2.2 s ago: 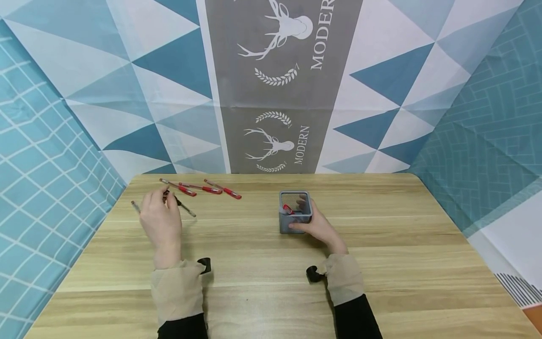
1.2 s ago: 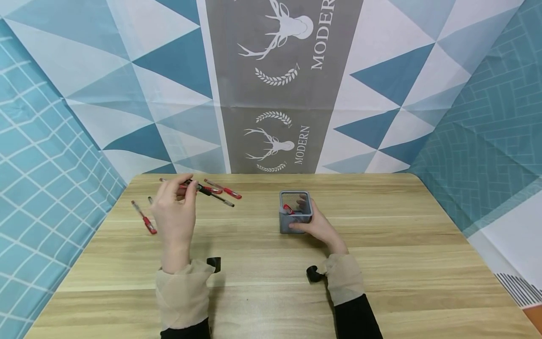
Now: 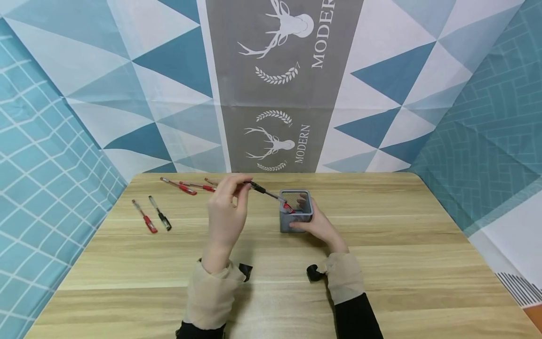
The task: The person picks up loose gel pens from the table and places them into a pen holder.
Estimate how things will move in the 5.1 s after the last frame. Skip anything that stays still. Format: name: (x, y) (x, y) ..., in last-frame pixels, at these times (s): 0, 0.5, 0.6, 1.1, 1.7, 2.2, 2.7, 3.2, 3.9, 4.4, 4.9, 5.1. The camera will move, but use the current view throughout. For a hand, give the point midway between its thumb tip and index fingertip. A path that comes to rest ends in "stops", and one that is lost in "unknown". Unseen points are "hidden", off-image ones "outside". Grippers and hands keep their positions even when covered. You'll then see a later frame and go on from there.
black gel pen: (267, 192) (281, 200) (285, 202) (287, 203) (291, 206) stops
left hand: (244, 181) (265, 187) (270, 189) (277, 192) (284, 198) (289, 203) (289, 206) (289, 208) (290, 204) (278, 197) (251, 186) (239, 184)

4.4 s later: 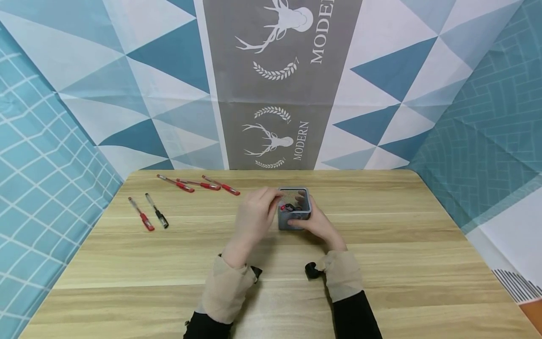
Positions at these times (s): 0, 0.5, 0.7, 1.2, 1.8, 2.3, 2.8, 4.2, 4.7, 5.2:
left hand: (276, 195) (249, 184) (237, 182) (213, 181) (202, 177) (192, 182) (188, 184) (175, 210) (174, 219) (170, 222)

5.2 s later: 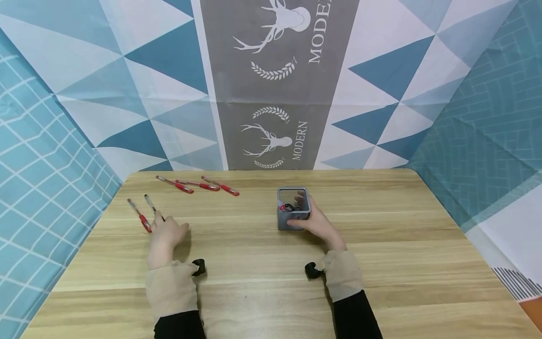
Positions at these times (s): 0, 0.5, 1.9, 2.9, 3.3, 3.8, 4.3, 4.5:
black gel pen: (155, 210) (156, 212) (163, 208) (166, 209) (165, 204) (163, 200) (171, 199) (178, 202)
left hand: (169, 223) (166, 224) (163, 232) (152, 222) (143, 212) (137, 197) (147, 186) (155, 183)

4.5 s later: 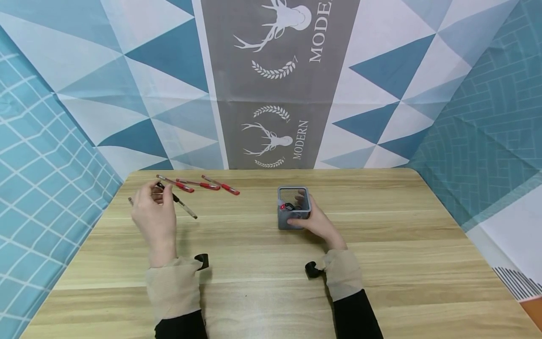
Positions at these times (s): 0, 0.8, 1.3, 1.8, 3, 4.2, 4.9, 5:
black gel pen: (178, 201) (200, 194) (207, 188) (222, 185) (257, 183) (290, 197) (294, 203) (294, 204)
left hand: (155, 182) (180, 178) (192, 176) (208, 176) (243, 177) (279, 191) (289, 197) (289, 197)

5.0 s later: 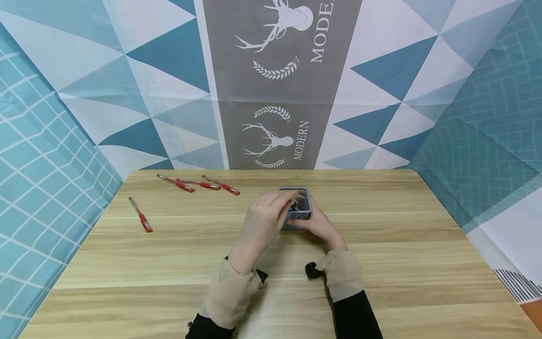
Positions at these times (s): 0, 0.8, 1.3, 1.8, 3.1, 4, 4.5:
left hand: (290, 198) (290, 202) (291, 206) (289, 206) (273, 195) (218, 180) (194, 177)

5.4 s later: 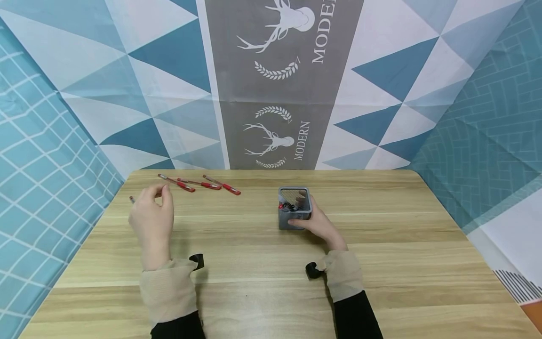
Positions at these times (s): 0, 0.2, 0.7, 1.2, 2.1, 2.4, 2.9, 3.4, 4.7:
red gel pen: (132, 200) (132, 200) (132, 200) (132, 200) (132, 200) (132, 200) (142, 213) (146, 212) (157, 213)
left hand: (156, 186) (152, 192) (144, 203) (142, 211) (148, 224) (148, 227) (149, 229) (146, 233) (142, 237)

